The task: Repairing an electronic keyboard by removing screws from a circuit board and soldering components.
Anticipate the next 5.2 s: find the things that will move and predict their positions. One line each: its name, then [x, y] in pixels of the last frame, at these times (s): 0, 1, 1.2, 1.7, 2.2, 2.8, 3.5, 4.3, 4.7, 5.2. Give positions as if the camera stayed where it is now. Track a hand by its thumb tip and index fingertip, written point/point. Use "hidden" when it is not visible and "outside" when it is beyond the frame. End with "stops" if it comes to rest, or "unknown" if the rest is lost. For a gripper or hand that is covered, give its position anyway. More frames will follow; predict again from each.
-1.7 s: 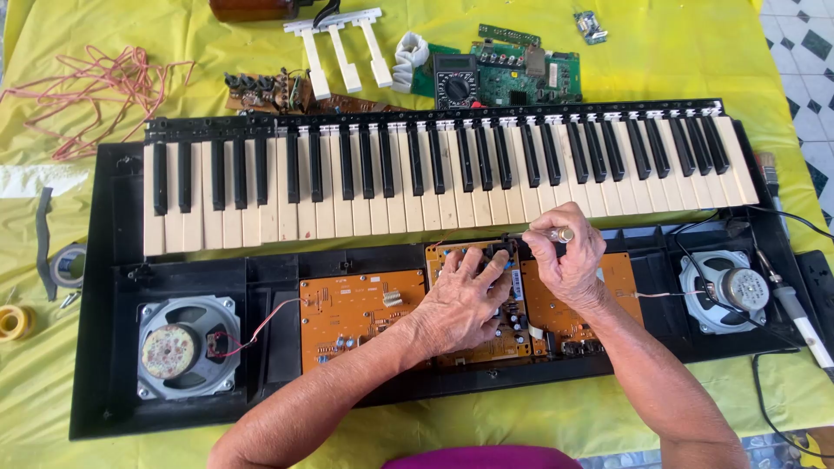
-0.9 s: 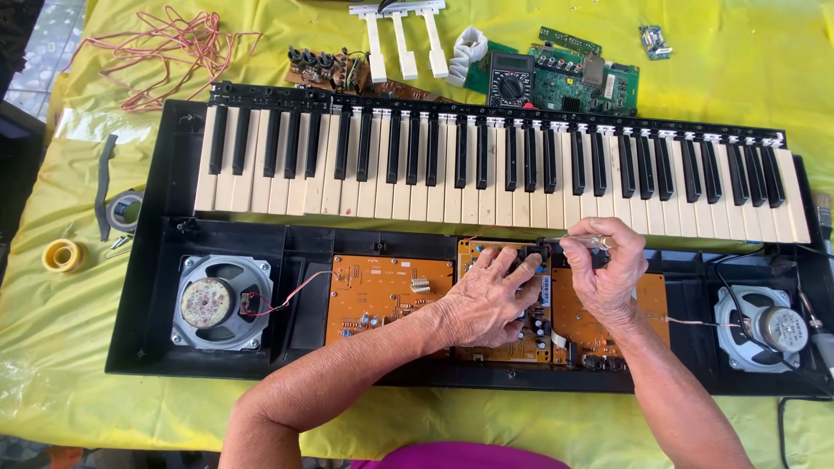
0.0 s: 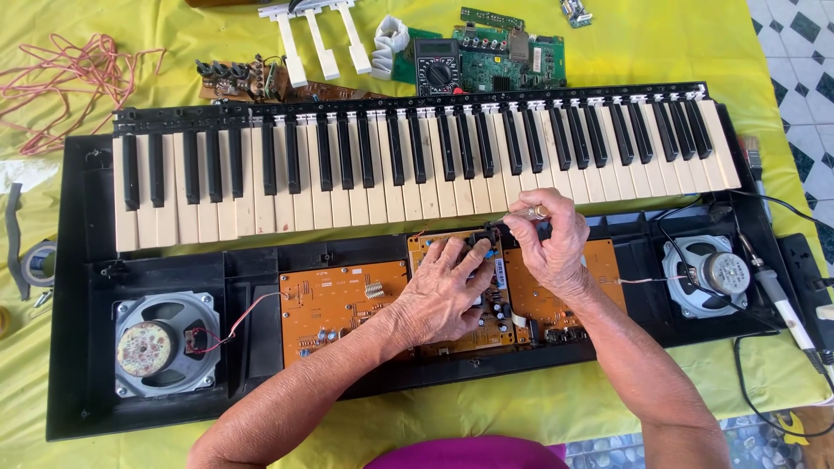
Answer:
left hand: [476, 311]/[487, 269] [476, 309]/[490, 263] [475, 309]/[489, 264] [475, 308]/[489, 264] [475, 308]/[488, 265] [476, 309]/[489, 265] [478, 307]/[493, 261] [481, 308]/[493, 263] [480, 298]/[493, 261] [485, 297]/[493, 262]

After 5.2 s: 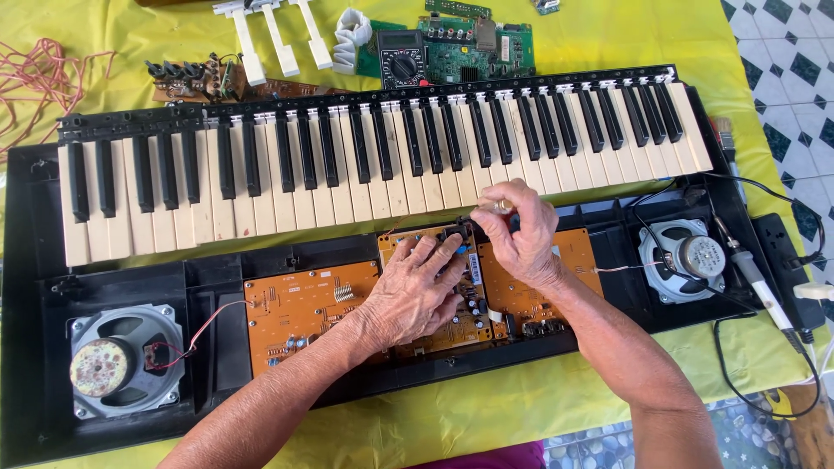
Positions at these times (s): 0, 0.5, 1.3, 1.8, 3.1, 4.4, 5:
clear-handled tester screwdriver: [491, 208] [499, 229] [480, 230] [489, 237] stops
left hand: [458, 296]/[464, 259] [457, 284]/[461, 254] [428, 251]/[444, 249] [428, 255]/[441, 254] [427, 259]/[440, 257] stops
right hand: [478, 205]/[487, 188] [480, 227]/[491, 208] [462, 234]/[470, 215] [470, 234]/[479, 222] stops

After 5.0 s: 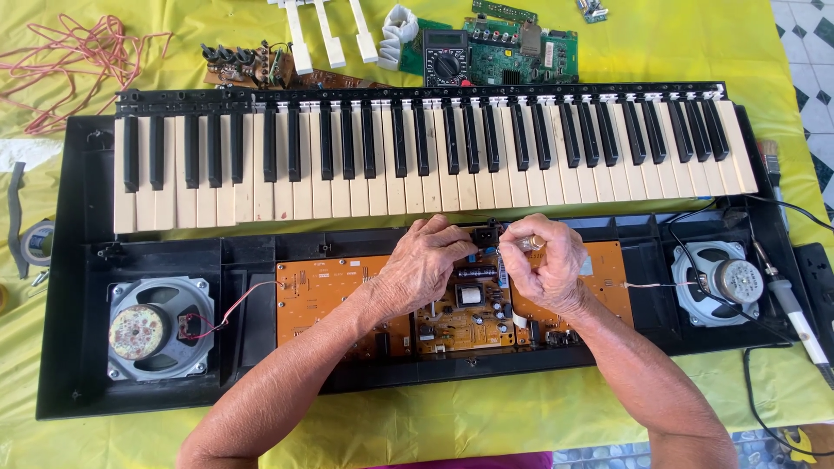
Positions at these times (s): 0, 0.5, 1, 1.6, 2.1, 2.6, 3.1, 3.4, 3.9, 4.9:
clear-handled tester screwdriver: [520, 244] [524, 243] [522, 240] [520, 240] [511, 257] [489, 262] [493, 265] [491, 268] [485, 267] [495, 262]
left hand: [451, 255]/[470, 255] [449, 255]/[470, 256] [448, 255]/[469, 255] [448, 255]/[470, 256] [444, 249]/[473, 252] [450, 269]/[456, 266] [442, 250]/[462, 256] stops
right hand: [504, 239]/[515, 229] [507, 237]/[518, 227] [504, 235]/[516, 225] [502, 234]/[513, 223] [501, 256]/[514, 241] [473, 260]/[487, 245] [475, 265]/[490, 252] [473, 268]/[488, 255] [472, 266]/[485, 254] [476, 262]/[479, 258]

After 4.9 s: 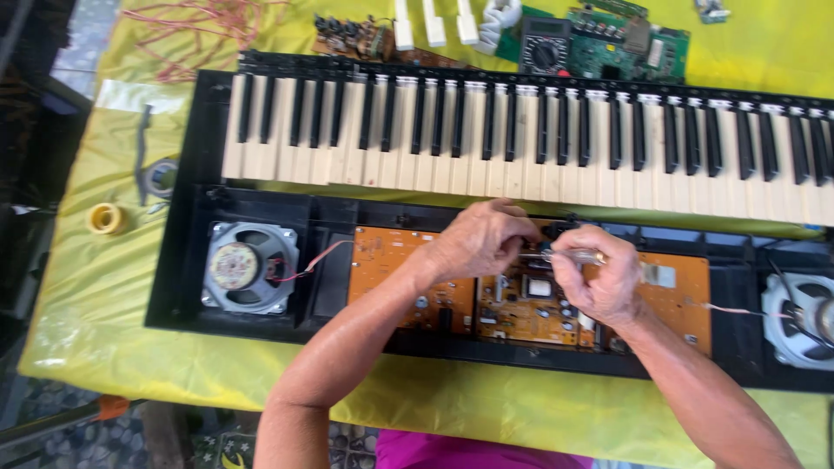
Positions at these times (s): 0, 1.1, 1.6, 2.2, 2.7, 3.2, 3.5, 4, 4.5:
clear-handled tester screwdriver: [571, 254] [578, 258] [578, 252] [560, 270] [549, 272] [567, 258] stops
left hand: [521, 238]/[535, 244] [525, 253]/[539, 236] [536, 241]/[545, 232] [527, 241]/[533, 239] [520, 242]/[527, 241] [519, 239]/[531, 239] [517, 240]/[529, 240] [516, 236]/[531, 238] [468, 292]/[475, 290]
right hand: [550, 251]/[554, 248] [564, 255]/[594, 238] [564, 248]/[592, 230] [546, 264]/[550, 264] [538, 267]/[545, 267] [549, 254]/[564, 244] [546, 255]/[566, 245] stops

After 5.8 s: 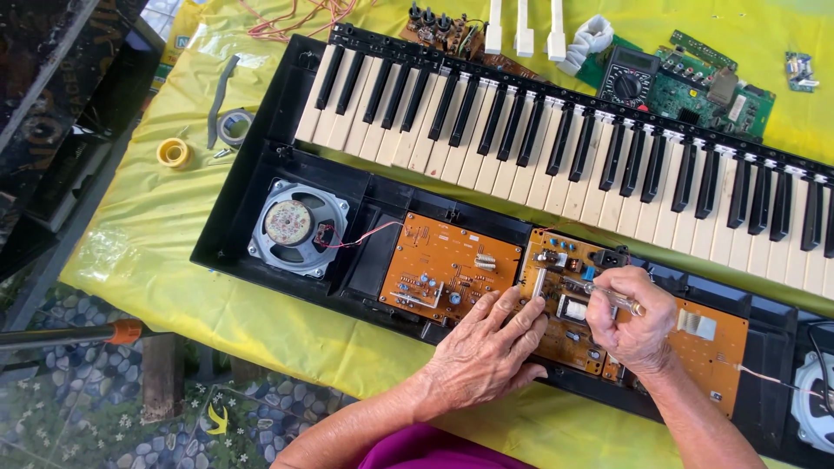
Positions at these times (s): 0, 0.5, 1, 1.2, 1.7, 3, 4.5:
left hand: [548, 370]/[542, 320] [547, 376]/[538, 322] [547, 377]/[536, 321] [548, 380]/[536, 322] [546, 385]/[534, 323] [547, 378]/[532, 320] [546, 388]/[526, 332]
right hand: [601, 291]/[598, 290] [605, 289]/[629, 285] [602, 290]/[617, 282] [604, 290]/[627, 280] [604, 288]/[629, 280] [595, 275]/[607, 279] [593, 287]/[612, 285]

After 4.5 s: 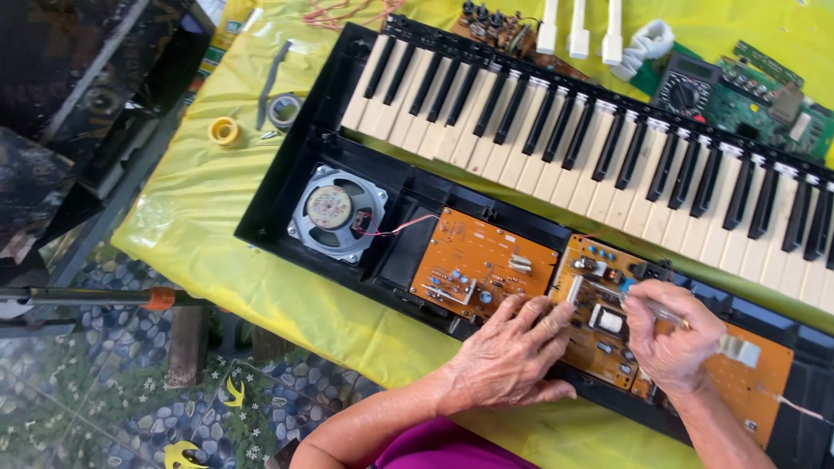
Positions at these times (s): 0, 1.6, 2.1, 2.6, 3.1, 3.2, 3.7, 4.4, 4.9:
clear-handled tester screwdriver: [650, 306] hidden [635, 285] [643, 309] [641, 309] [645, 304] stops
left hand: [575, 393]/[557, 334] [549, 353]/[570, 335] [549, 353]/[554, 344] [568, 391]/[551, 336] [572, 390]/[562, 336] [578, 395]/[577, 341] [577, 392]/[582, 346] [584, 390]/[579, 348] [586, 389]/[578, 349]

